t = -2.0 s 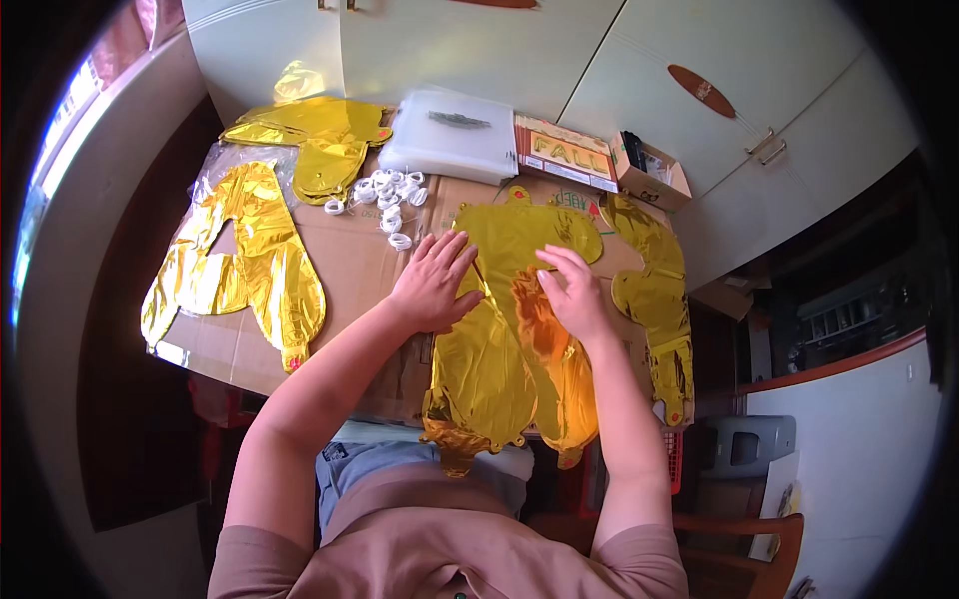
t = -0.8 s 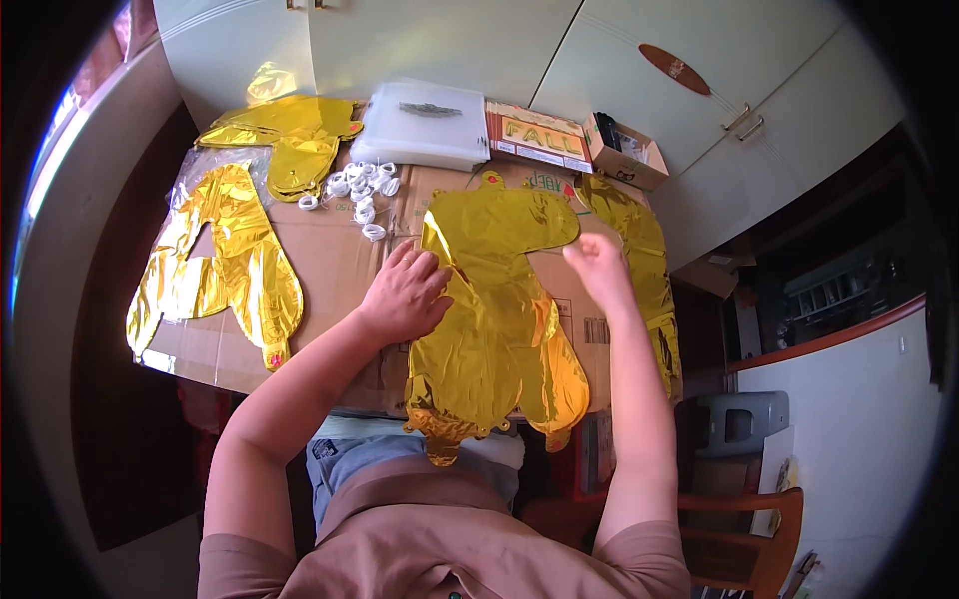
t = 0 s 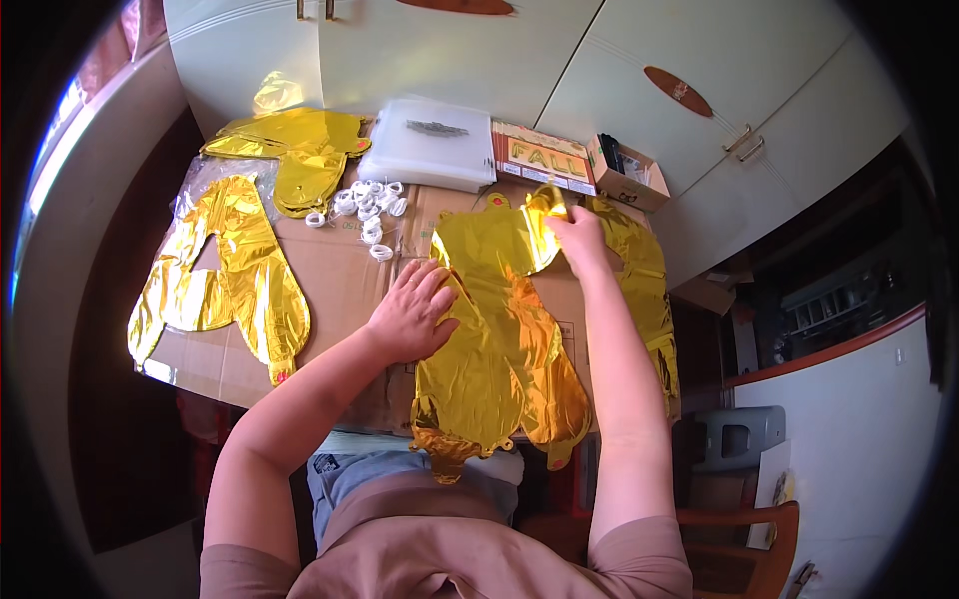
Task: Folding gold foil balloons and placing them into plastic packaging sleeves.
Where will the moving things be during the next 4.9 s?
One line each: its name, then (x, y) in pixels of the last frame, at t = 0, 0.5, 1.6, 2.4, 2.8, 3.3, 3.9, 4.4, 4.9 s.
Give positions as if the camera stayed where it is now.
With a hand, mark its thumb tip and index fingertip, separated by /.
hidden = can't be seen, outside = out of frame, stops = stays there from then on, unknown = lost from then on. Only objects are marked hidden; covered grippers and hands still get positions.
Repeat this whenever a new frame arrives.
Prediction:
stack of gold foil letter balloons: (491, 326) (486, 329) (489, 334) (473, 337) stops
right hand: (545, 219)/(550, 219) (534, 220)/(527, 214) (565, 394)/(570, 397) (520, 334)/(523, 332) (500, 309)/(512, 274) (510, 306)/(512, 272) (524, 289)/(526, 260) (503, 261)/(506, 242) (489, 258)/(491, 250)

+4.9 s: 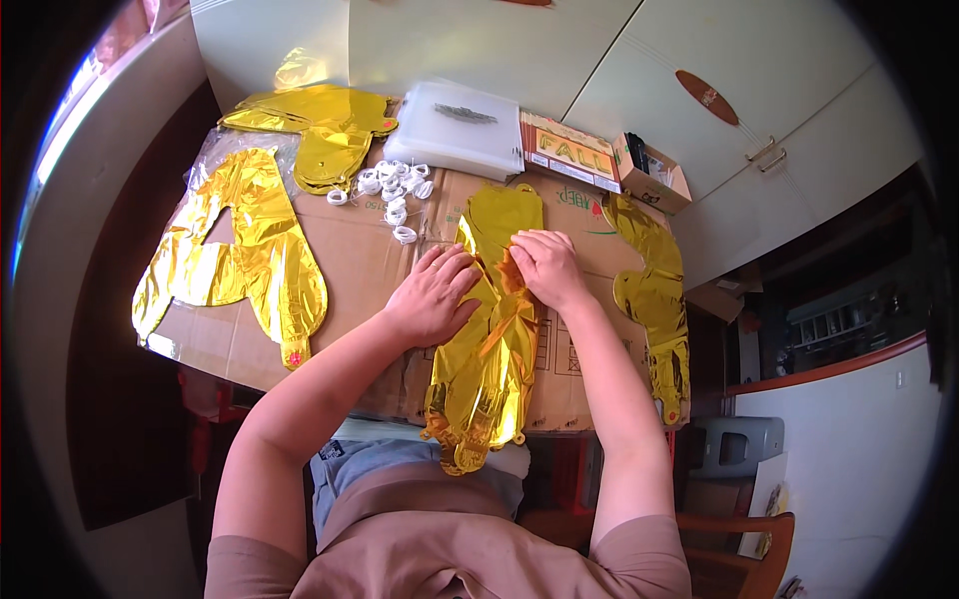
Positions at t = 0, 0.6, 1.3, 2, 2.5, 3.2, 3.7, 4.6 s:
left hand: (473, 303)/(479, 272) (475, 303)/(478, 273) (472, 303)/(478, 273) (473, 300)/(479, 271) (477, 301)/(480, 268) (482, 317)/(478, 269) stops
right hand: (514, 247)/(516, 240) (522, 299)/(534, 258) (519, 427)/(543, 361) (522, 409)/(536, 379) (526, 411)/(547, 382) (492, 440)/(501, 390) (486, 449)/(501, 391) (514, 295)/(530, 255)

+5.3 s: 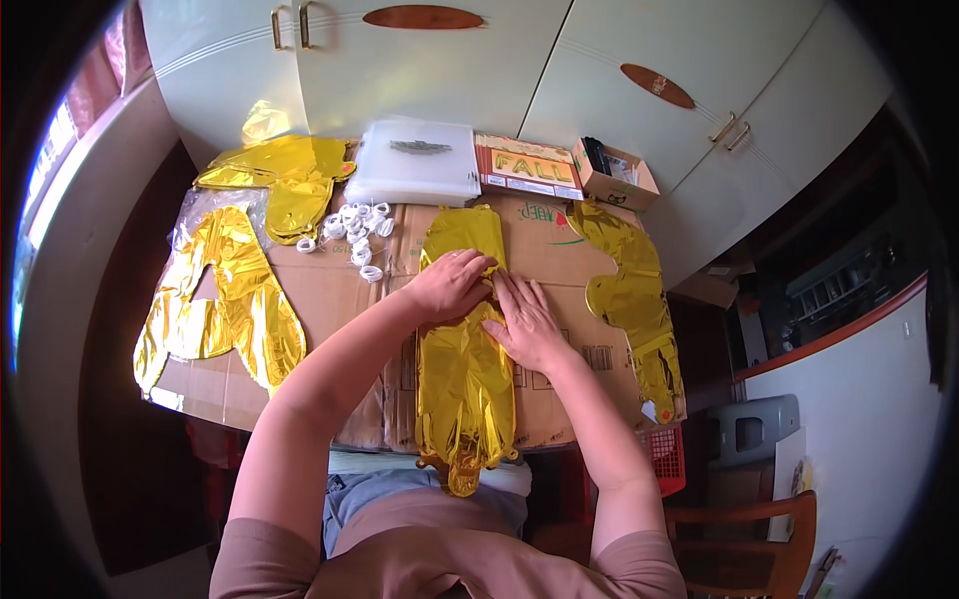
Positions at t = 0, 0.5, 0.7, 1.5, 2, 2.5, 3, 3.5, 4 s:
left hand: (487, 289)/(492, 263) (487, 296)/(491, 275) (493, 293)/(498, 273) (496, 308)/(502, 292) (494, 310)/(500, 292) (493, 310)/(498, 291) (495, 310)/(500, 293) (497, 306)/(500, 294) (497, 265)/(497, 256)
right hand: (485, 319)/(500, 271) (505, 362)/(510, 312) (502, 363)/(506, 314) (509, 363)/(507, 326) (513, 414)/(509, 378) (533, 417)/(530, 393) (480, 398)/(494, 347) (480, 364)/(496, 320) (479, 366)/(494, 323)

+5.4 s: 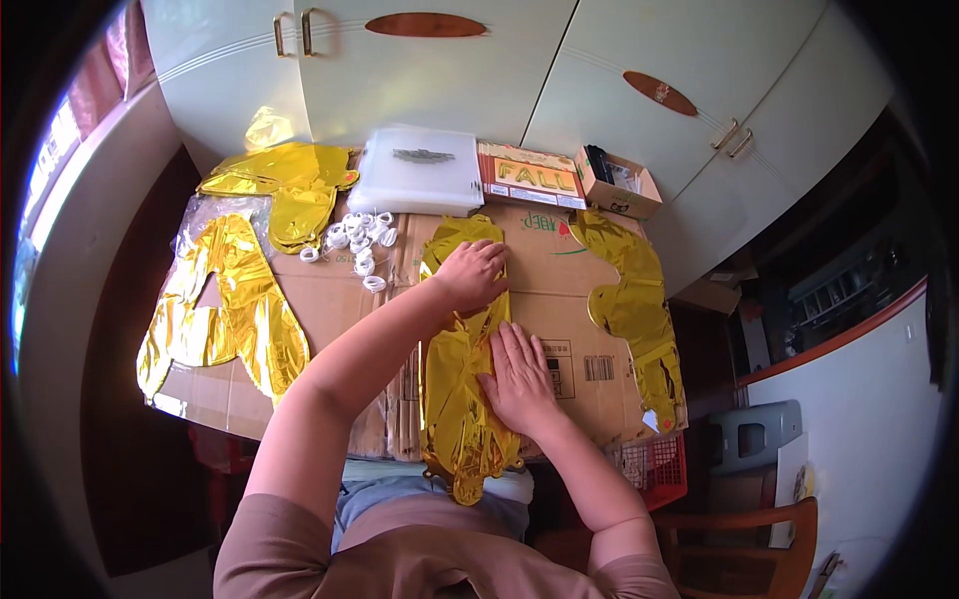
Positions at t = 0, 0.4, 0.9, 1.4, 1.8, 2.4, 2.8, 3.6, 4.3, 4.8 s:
left hand: (506, 284)/(504, 254) (504, 270)/(502, 244) (505, 271)/(497, 246) (497, 313)/(510, 286) (493, 319)/(507, 299) (492, 317)/(505, 297) (495, 318)/(507, 299) (498, 320)/(509, 300) (482, 337)/(499, 307) (475, 405)/(503, 368)

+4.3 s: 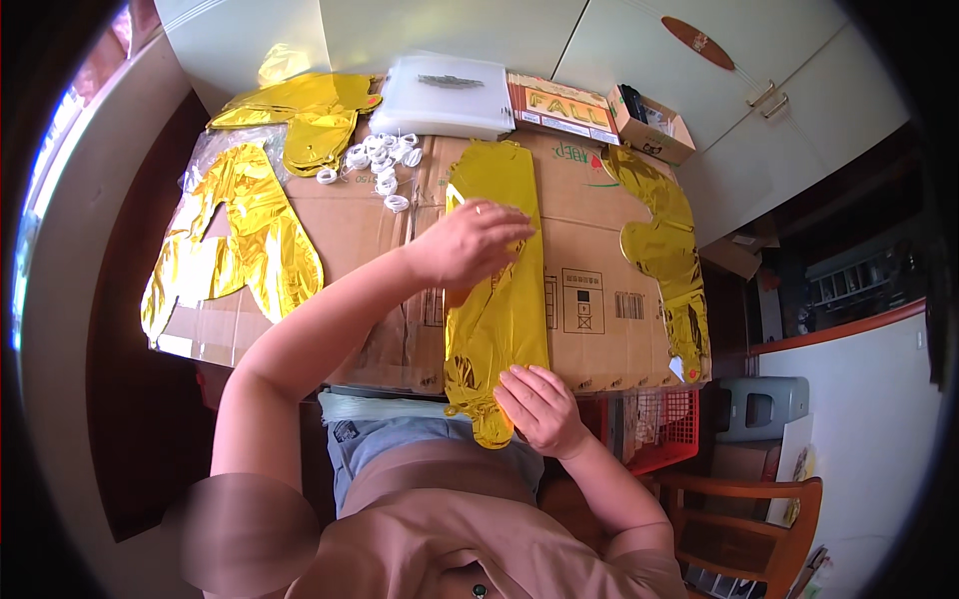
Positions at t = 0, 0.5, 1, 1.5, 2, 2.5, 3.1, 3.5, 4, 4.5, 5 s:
stack of gold foil letter balloons: (496, 292) (492, 291) (493, 291) (494, 297) (492, 307) (488, 272) (492, 261) (490, 270) (487, 270) (490, 273) (482, 276)
left hand: (511, 263)/(530, 231) (499, 336)/(531, 298) (495, 286)/(521, 271) (500, 289)/(533, 270) (509, 301)/(538, 293) (507, 267)/(536, 249) (457, 306)/(448, 262) (447, 318)/(436, 262) (442, 315)/(423, 256) (442, 318)/(423, 259) (423, 330)/(410, 264)
right hand: (508, 405)/(501, 389) (510, 398)/(500, 378) (511, 406)/(502, 386) (518, 413)/(509, 393) (524, 416)/(513, 395) (541, 284)/(560, 297) (502, 217)/(505, 218) (539, 209)/(559, 182) (540, 327)/(540, 327) (529, 338)/(535, 346) (524, 345)/(531, 353)

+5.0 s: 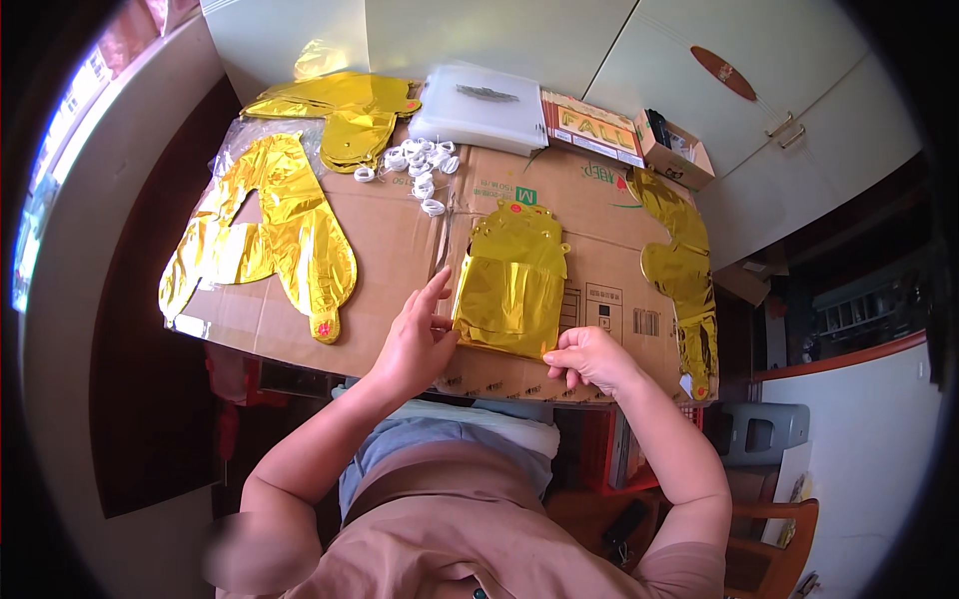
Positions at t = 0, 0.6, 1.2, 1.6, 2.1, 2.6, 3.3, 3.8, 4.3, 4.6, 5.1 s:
stack of gold foil letter balloons: (511, 285) (507, 291) (506, 291) (505, 291) (504, 290) (502, 289) (504, 291) (500, 353) (500, 371) (500, 363) (507, 324)
left hand: (451, 332)/(444, 267) (441, 347)/(446, 285) (467, 341)/(484, 307) (480, 340)/(498, 315) (480, 342)/(497, 316) (475, 335)/(489, 306) (458, 316)/(468, 288) (443, 394)/(464, 363) (446, 384)/(463, 369) (450, 373)/(462, 357) (450, 355)/(456, 338)
right hand: (545, 354)/(552, 362) (541, 363)/(550, 368) (543, 362)/(552, 371) (540, 349)/(548, 368) (550, 321)/(567, 309) (527, 336)/(550, 290) (546, 304)/(553, 280) (556, 373)/(549, 347) (551, 396)/(549, 366) (552, 375)/(550, 362) (548, 364)/(553, 358)

